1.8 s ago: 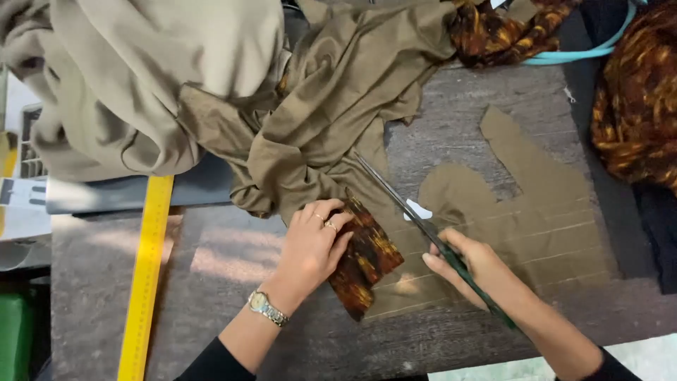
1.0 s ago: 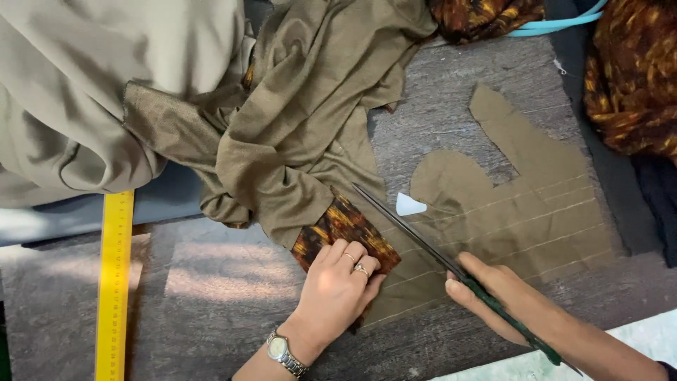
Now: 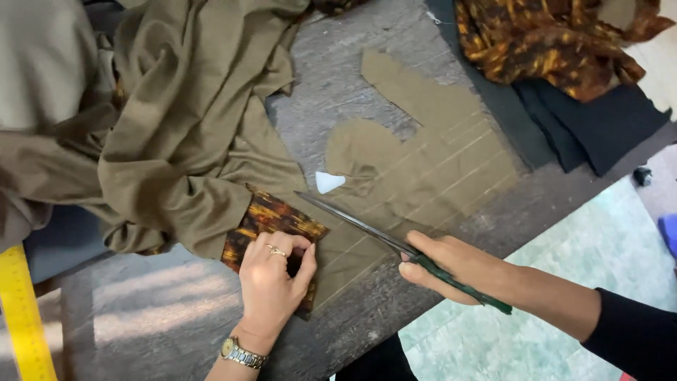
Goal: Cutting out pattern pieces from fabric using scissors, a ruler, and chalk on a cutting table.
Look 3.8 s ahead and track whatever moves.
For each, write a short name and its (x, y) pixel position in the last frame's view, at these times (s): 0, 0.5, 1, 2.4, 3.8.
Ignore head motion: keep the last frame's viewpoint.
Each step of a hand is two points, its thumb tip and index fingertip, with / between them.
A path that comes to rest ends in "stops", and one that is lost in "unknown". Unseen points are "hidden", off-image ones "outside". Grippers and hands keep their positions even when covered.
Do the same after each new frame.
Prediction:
large green-handled scissors: (406, 250) (427, 274) (422, 273) (431, 280) (436, 281)
right hand: (401, 267)/(420, 268) (432, 288)/(417, 258) (421, 291)/(436, 295) (428, 294)/(417, 269) (427, 288)/(430, 262)

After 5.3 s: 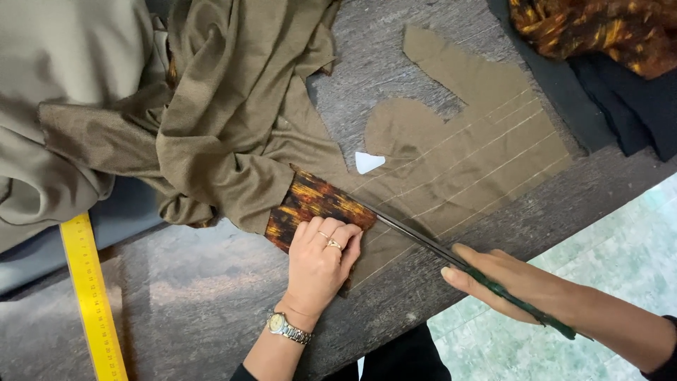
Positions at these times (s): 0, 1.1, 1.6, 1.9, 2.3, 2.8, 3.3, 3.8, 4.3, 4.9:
large green-handled scissors: (455, 260) (440, 251) (438, 250) (433, 248) (432, 247) (422, 243) (416, 240) (468, 172) (500, 117) (492, 115)
left hand: (361, 230)/(356, 232) (360, 229)/(355, 233) (360, 230)/(355, 232) (359, 229)/(354, 233) (359, 232)/(356, 232) (359, 230)/(353, 234) (358, 232)/(352, 235) (353, 226)/(349, 225) (312, 191)/(319, 189) (298, 196)/(306, 184)
right hand: (447, 270)/(456, 243) (432, 261)/(441, 237) (427, 261)/(425, 241) (423, 261)/(423, 264) (420, 260)/(434, 243) (404, 256)/(425, 276) (399, 249)/(418, 229) (458, 193)/(482, 202) (482, 140)/(515, 130) (479, 144)/(516, 134)

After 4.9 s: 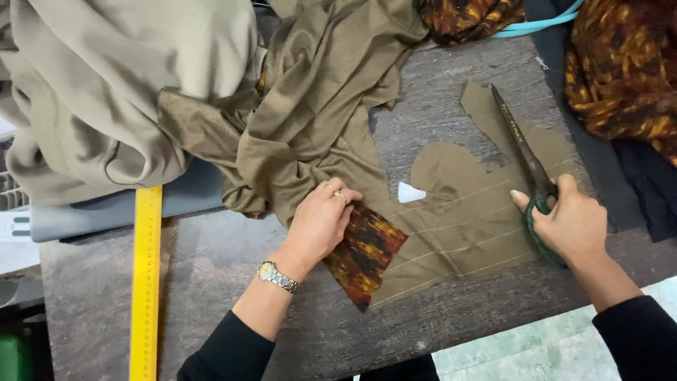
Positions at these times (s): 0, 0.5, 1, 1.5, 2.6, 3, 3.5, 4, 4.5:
large green-handled scissors: (534, 173) (537, 171) (538, 171) (535, 170) (538, 169) (533, 171) (532, 173) (533, 183) (486, 264)
olive fabric with orange patterned reverse: (347, 161) (343, 166) (342, 170) (342, 168) (339, 173) (338, 171) (342, 157) (348, 155) (353, 143)
left hand: (348, 207)/(357, 198) (281, 246)/(294, 245) (320, 247)/(306, 233) (258, 211)/(274, 202) (312, 308)/(313, 306) (281, 278)/(276, 282) (398, 192)/(396, 196) (341, 202)/(337, 189) (351, 167)/(345, 175)
right hand: (517, 196)/(554, 195) (519, 195)/(559, 197) (519, 191)/(557, 195) (519, 193)/(558, 194) (520, 189)/(550, 192) (518, 191)/(558, 204) (516, 194)/(556, 196) (520, 204)/(540, 214) (482, 281)/(484, 285)

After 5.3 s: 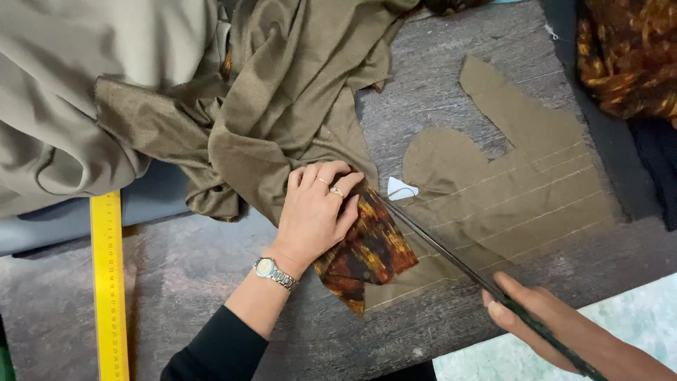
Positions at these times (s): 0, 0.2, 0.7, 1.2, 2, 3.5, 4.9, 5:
large green-handled scissors: (489, 288) (481, 289) (468, 288) (456, 287) (455, 287) (449, 292) (517, 187) (513, 186)
olive fabric with orange patterned reverse: (333, 146) (332, 148) (332, 150) (330, 151) (350, 139) (341, 150) stops
left hand: (356, 196)/(358, 175) (356, 196)/(358, 175) (361, 202)/(358, 175) (363, 202)/(358, 175) (367, 200)/(364, 172) (364, 202)/(361, 175) (375, 192)/(368, 199) (347, 191)/(349, 198)
right hand: (488, 306)/(495, 275) (477, 302)/(478, 273) (463, 300)/(472, 273) (449, 298)/(466, 274) (444, 300)/(454, 314) (434, 300)/(444, 312) (497, 193)/(528, 216) (495, 195)/(522, 215)

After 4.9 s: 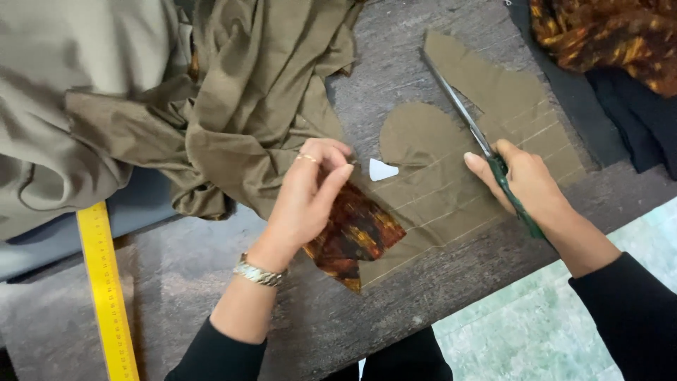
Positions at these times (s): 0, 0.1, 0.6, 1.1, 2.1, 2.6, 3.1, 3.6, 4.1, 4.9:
large green-handled scissors: (486, 148) (481, 148) (475, 146) (470, 147) (468, 145) (470, 137) (526, 96) (544, 70) (566, 40) (522, 68)
olive fabric with orange patterned reverse: (312, 127) (312, 127) (303, 154) (305, 151) (311, 150) (308, 151) stops
thin dark curled fabric trimming: hidden hidden (205, 288) (188, 285) stops
left hand: (347, 166)/(341, 174) (318, 166)/(320, 173) (198, 306)/(188, 325) (278, 250)/(269, 232) (224, 203)/(210, 201) (260, 250)/(259, 238) (247, 293)/(255, 262) (298, 262)/(288, 239) (311, 256)/(299, 236) (310, 279)/(268, 247)
right hand: (468, 157)/(500, 174) (466, 159)/(494, 175) (463, 160)/(498, 173) (464, 161)/(489, 165) (463, 160)/(499, 172) (467, 158)/(491, 162) (517, 122)/(538, 115) (527, 104)/(554, 70) (566, 79)/(578, 32) (507, 137)/(506, 98)

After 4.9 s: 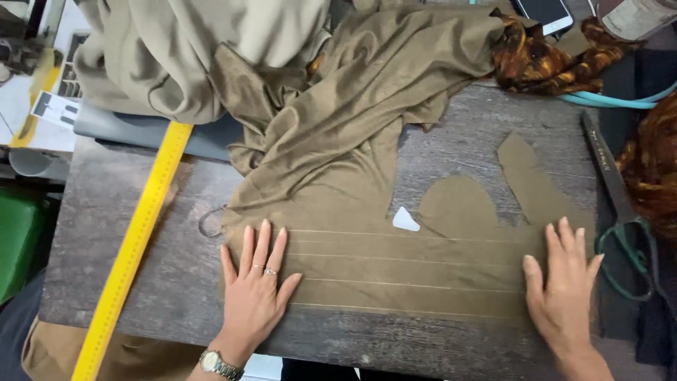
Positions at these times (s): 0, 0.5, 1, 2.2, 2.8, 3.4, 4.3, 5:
white triangular tailor's chalk: (404, 220) (402, 221) (405, 219) (402, 294) (414, 285) (454, 275) (451, 269) (463, 270)
long yellow ruler: (131, 252) (131, 252) (136, 225) (206, 279) (223, 273) (224, 244) (239, 241) (247, 244)
left hand: (299, 275)/(284, 231) (162, 234)/(140, 206) (142, 242)/(131, 238) (229, 278)/(243, 264) (218, 279)/(224, 254) (201, 240)/(209, 231) (212, 235)/(223, 228) (211, 238)/(224, 232)
right hand: (530, 262)/(548, 229) (412, 221)/(420, 216) (401, 225)/(414, 221) (401, 297)/(396, 286) (411, 291)/(419, 288) (454, 280)/(461, 277) (452, 274)/(458, 266) (463, 272)/(469, 269)

